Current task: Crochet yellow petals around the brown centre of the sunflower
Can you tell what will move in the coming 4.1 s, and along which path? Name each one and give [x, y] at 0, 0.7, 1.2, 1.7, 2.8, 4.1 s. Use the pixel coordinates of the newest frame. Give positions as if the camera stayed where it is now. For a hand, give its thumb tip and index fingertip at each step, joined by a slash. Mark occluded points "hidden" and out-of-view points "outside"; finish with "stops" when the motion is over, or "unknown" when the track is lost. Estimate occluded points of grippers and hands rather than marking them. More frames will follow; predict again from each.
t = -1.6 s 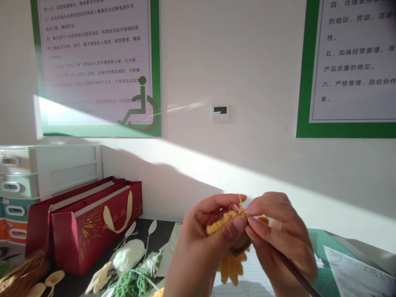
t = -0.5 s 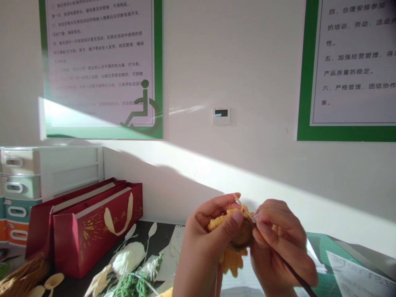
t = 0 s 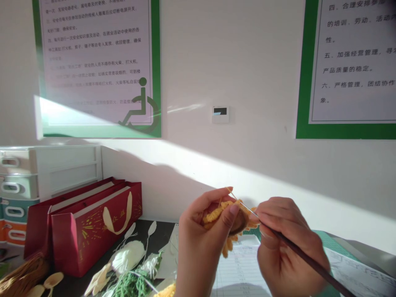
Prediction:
yellow crocheted sunflower with brown centre: [234, 221] [235, 240] [230, 233] [230, 238] [240, 236] [236, 254]
dark-handled crochet hook: [294, 247] [293, 254] [311, 238] [269, 201] [278, 200] [307, 253]
left hand: [240, 205]/[232, 194] [245, 206]/[235, 198] [242, 213]/[235, 206] [244, 214]/[231, 206] [226, 201]/[219, 163] [245, 223]/[231, 181]
right hand: [258, 221]/[256, 218] [262, 227]/[254, 233] [263, 221]/[260, 221] [251, 200]/[249, 209] [263, 201]/[258, 202] [255, 227]/[254, 229]

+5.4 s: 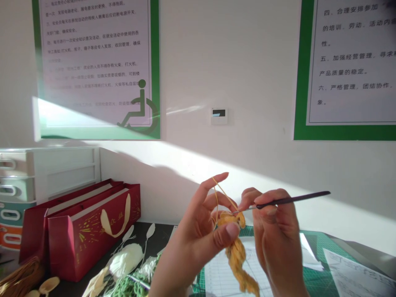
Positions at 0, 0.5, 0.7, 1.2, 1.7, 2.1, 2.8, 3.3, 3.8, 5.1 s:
yellow crocheted sunflower with brown centre: [236, 247] [249, 244] [247, 245] [244, 245] [247, 247] [236, 250] [245, 252] [231, 250] [234, 246] [237, 260]
dark-handled crochet hook: [285, 200] [294, 204] [296, 204] [317, 218] [314, 263] [290, 251] [276, 244] [295, 255] [266, 213] hidden
left hand: [240, 227]/[228, 177] [250, 256]/[231, 182] [247, 258]/[231, 185] [249, 260]/[231, 186] [256, 264]/[230, 186] [213, 205]/[222, 180] [237, 215]/[225, 178] [228, 224]/[219, 178] [229, 223]/[229, 186] [241, 226]/[231, 184]
right hand: [266, 204]/[259, 208] [273, 210]/[267, 209] [275, 211]/[270, 210] [278, 219]/[274, 220] [274, 244]/[272, 241] [254, 231]/[249, 234] [262, 234]/[248, 224] [260, 240]/[258, 238] [252, 211]/[253, 219] unknown

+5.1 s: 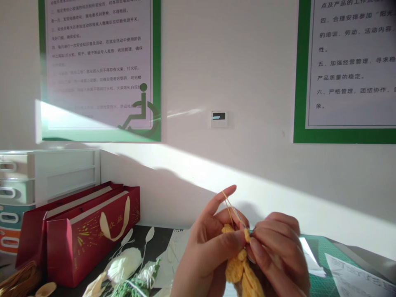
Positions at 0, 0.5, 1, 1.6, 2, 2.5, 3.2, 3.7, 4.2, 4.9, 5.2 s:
yellow crocheted sunflower with brown centre: [243, 266] [237, 264] [228, 262] [237, 240] [237, 226] [236, 226] [237, 227] [239, 226] [242, 227] [236, 227] [235, 226]
dark-handled crochet hook: hidden [288, 259] [274, 217] [279, 210] [302, 211] [310, 216] [305, 213] [312, 214] [315, 215] [323, 257] [299, 266]
left hand: [246, 232]/[235, 189] [244, 249]/[219, 174] [244, 260]/[230, 184] [253, 259]/[222, 180] [236, 229]/[231, 182] [232, 227]/[229, 185] [236, 227]/[234, 189] [233, 228]/[236, 189] [237, 226]/[236, 188] [231, 228]/[236, 189] [233, 226]/[235, 188]

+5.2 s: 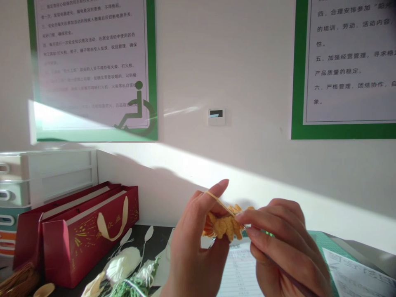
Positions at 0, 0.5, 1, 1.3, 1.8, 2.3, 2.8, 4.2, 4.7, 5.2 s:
yellow crocheted sunflower with brown centre: [225, 224] [235, 229] [233, 235] [233, 232] [228, 226] [227, 226] [225, 225] [241, 254] [228, 233] [227, 229]
dark-handled crochet hook: [291, 266] [293, 261] [289, 226] [283, 255] [333, 250] [267, 209] [271, 212] [257, 209] [284, 212] [304, 214]
left hand: [225, 224]/[224, 184] [244, 234]/[232, 192] [246, 235]/[211, 188] [252, 241]/[206, 170] [235, 224]/[191, 169] [228, 226]/[201, 172] [225, 225]/[192, 163] [234, 244]/[203, 169] [228, 223]/[206, 173] [228, 222]/[201, 172]
right hand: [258, 230]/[249, 239] [266, 231]/[264, 244] [265, 226]/[266, 227] [260, 232]/[262, 247] [283, 230]/[281, 227] [254, 206]/[250, 217] [254, 215]/[252, 214] [258, 198]/[251, 216] [264, 214]/[258, 212] [278, 214]/[270, 213]

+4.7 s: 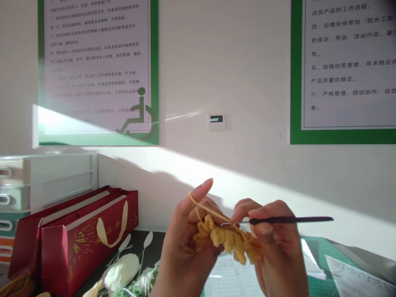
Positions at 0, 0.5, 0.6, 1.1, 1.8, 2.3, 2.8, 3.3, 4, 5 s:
yellow crocheted sunflower with brown centre: [228, 239] [227, 236] [227, 236] [227, 236] [229, 240] [233, 243] [228, 238] [232, 235] [234, 254] [229, 232]
dark-handled crochet hook: [278, 220] [297, 222] [303, 226] [295, 269] [265, 262] [301, 221] [254, 216] [266, 221] [262, 212] [275, 217]
left hand: [228, 230]/[208, 183] [228, 229]/[203, 182] [228, 227]/[204, 181] [232, 227]/[202, 181] [243, 243]/[200, 175] [233, 229]/[197, 173] [228, 232]/[195, 172] [232, 235]/[195, 173] [237, 243]/[185, 168] [241, 231]/[200, 173]
right hand: [261, 222]/[256, 220] [274, 222]/[266, 221] [274, 224]/[268, 225] [262, 248]/[263, 244] [246, 248]/[252, 254] [280, 220]/[270, 229] [249, 210]/[246, 223] [256, 220]/[252, 222] [265, 210]/[254, 222] [252, 213]/[246, 216]

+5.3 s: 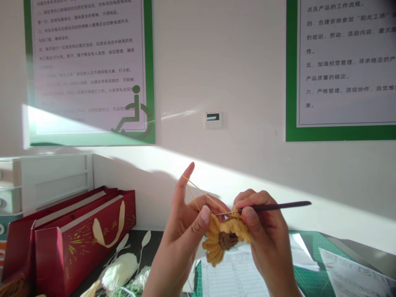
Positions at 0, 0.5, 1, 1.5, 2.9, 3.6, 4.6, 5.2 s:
yellow crocheted sunflower with brown centre: [225, 236] [221, 234] [204, 216] [210, 223] [217, 221] [215, 226] [215, 230] [212, 228]
dark-handled crochet hook: [265, 208] [245, 205] [201, 183] [221, 204] [211, 183] [235, 206] [217, 195] [220, 199]
left hand: [213, 208]/[192, 167] [218, 207]/[190, 172] [193, 201]/[168, 173] [201, 201]/[174, 171] [212, 216]/[193, 182] [209, 202]/[177, 173] [206, 207]/[185, 177] [206, 204]/[185, 176]
right hand: [244, 208]/[241, 213] [231, 205]/[221, 203] [222, 217]/[219, 211] [225, 217]/[218, 202] [230, 215]/[224, 226] [223, 222]/[220, 208] [230, 209]/[231, 212] [230, 213]/[227, 225]

